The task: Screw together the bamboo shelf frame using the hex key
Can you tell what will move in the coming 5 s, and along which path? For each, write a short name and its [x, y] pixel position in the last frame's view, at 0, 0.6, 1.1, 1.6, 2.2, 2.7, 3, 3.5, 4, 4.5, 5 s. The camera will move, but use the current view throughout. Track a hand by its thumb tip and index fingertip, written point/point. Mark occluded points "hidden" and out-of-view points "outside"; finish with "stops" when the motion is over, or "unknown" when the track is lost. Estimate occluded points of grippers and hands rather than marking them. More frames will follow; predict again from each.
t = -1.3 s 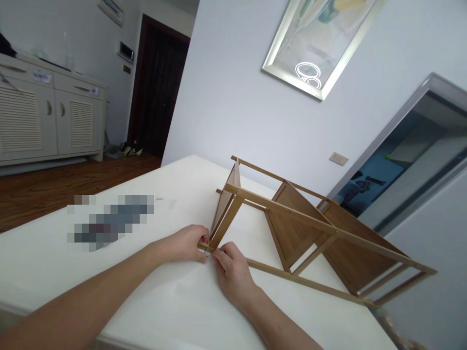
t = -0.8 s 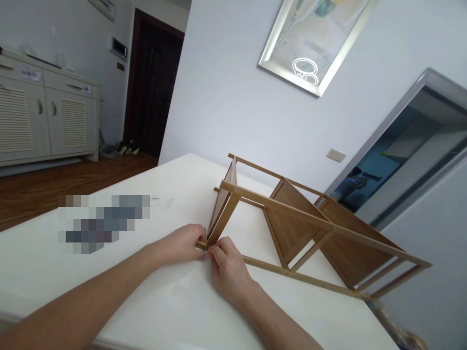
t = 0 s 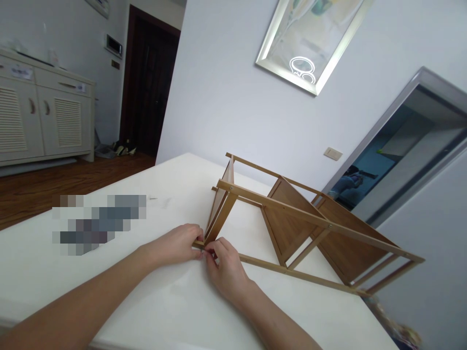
small metal hex key: [204, 252] [204, 252] [204, 253] [204, 251] [203, 251] [204, 251] [202, 247] [202, 245] [202, 246] [204, 248] [211, 242]

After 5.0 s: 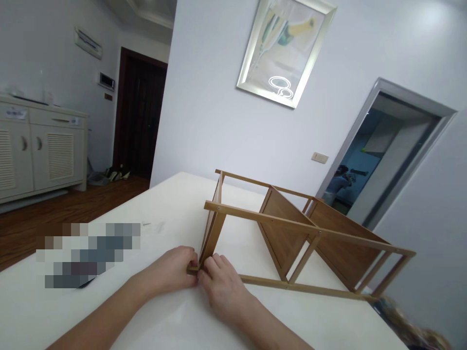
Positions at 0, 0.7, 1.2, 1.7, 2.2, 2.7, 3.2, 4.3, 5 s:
small metal hex key: [205, 263] [216, 248] [225, 214] [221, 212] [218, 209] [218, 212] hidden hidden hidden
left hand: [193, 276]/[192, 274] [194, 246]/[197, 240] [224, 218]/[223, 205] [218, 214]/[221, 204] [217, 213]/[221, 204] [218, 213]/[221, 206] [217, 211]/[221, 207] [217, 210]/[221, 206] [217, 215]/[217, 207]
right hand: [204, 277]/[202, 280] [236, 246]/[219, 247] [240, 213]/[224, 211] [235, 211]/[219, 209] [233, 209]/[219, 211] [231, 211]/[220, 213] [226, 208]/[221, 215] [226, 205]/[225, 215] [225, 211]/[220, 214]

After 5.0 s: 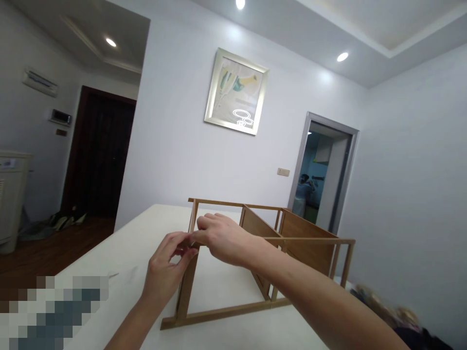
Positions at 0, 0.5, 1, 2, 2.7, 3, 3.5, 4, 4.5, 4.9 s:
bamboo shelf frame: [257, 253] [266, 238] [258, 253] [259, 247] [260, 248] [260, 248] [259, 246] stops
small metal hex key: hidden hidden [263, 231] [268, 239] [267, 246] [266, 245] [265, 242] [267, 240] [266, 245] [264, 241]
left hand: [193, 245]/[193, 237] [188, 245]/[182, 240] [179, 236]/[174, 217] [264, 244]/[259, 239] [261, 245]/[262, 239] stops
right hand: [200, 240]/[195, 243] [194, 248]/[189, 258] [270, 229]/[264, 232] [277, 244]/[268, 235] [275, 249]/[267, 245] [276, 248]/[266, 246] [273, 245]/[265, 245] [271, 244]/[266, 247] [277, 243]/[269, 248] [275, 245]/[264, 244]

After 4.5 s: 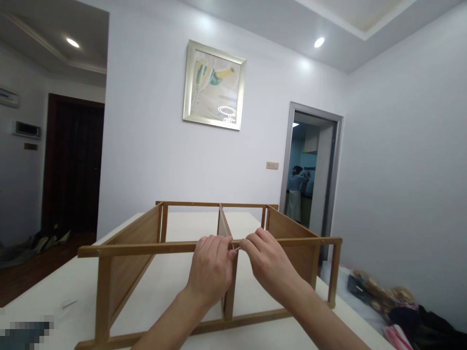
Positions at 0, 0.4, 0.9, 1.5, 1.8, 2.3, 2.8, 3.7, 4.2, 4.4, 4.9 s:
small metal hex key: [236, 249] [235, 244] [228, 264] [227, 316] stops
left hand: [229, 248]/[234, 243] [230, 248]/[234, 242] [226, 247]/[232, 235] [219, 315]/[219, 309] [213, 312]/[217, 309] [214, 310]/[218, 317] [218, 316]/[219, 317] [222, 317]/[221, 317] stops
right hand: [248, 245]/[241, 251] [246, 248]/[235, 247] [243, 268]/[230, 270] [241, 320]/[232, 322] [237, 317]/[231, 323] [235, 316]/[228, 323] [236, 316]/[226, 323] [231, 314]/[222, 313] stops

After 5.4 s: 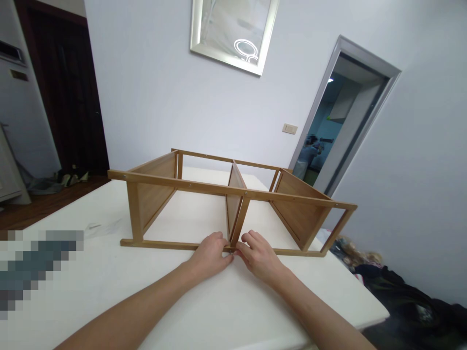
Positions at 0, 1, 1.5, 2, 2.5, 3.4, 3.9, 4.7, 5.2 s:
bamboo shelf frame: [235, 202] [228, 198] [217, 196] [220, 195] [214, 194] [210, 191] [209, 191] stops
small metal hex key: [236, 251] [229, 265] [269, 268] [280, 265] [280, 269] [274, 273] stops
left hand: [231, 252]/[228, 254] [213, 240]/[218, 246] [201, 226]/[197, 236] [221, 241]/[223, 243] [219, 241]/[228, 242] [249, 264]/[250, 258] [270, 275]/[264, 269] stops
right hand: [238, 247]/[237, 250] [242, 261]/[234, 265] [280, 269]/[271, 271] [289, 269]/[282, 270] [287, 269]/[281, 273] [286, 278]/[277, 279] [283, 279]/[274, 281] [283, 279]/[272, 279] [281, 275]/[272, 270]

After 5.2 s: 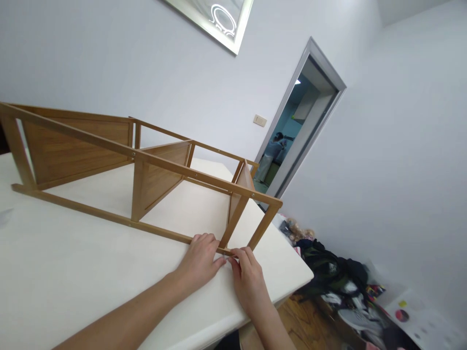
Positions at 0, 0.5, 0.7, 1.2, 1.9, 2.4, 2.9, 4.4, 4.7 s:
bamboo shelf frame: [162, 178] [163, 178] [164, 178] [163, 178] [162, 178] [163, 178] [163, 178] [171, 175] [176, 177]
small metal hex key: [227, 258] [226, 257] [227, 257] [226, 257] [222, 256] [224, 253] [224, 251] [248, 235] [269, 210]
left hand: [223, 256]/[221, 253] [224, 255]/[220, 253] [224, 254]/[220, 253] [223, 255]/[220, 253] [220, 254]/[220, 254] [220, 253]/[220, 252] [221, 252]/[219, 253] [227, 241]/[230, 239] [251, 201]/[254, 188]
right hand: [235, 257]/[227, 253] [233, 258]/[228, 252] [232, 255]/[229, 252] [231, 256]/[231, 256] [228, 257]/[222, 250] [228, 255]/[223, 248] [228, 252]/[224, 250] [255, 229]/[252, 230] [276, 211]/[278, 216]

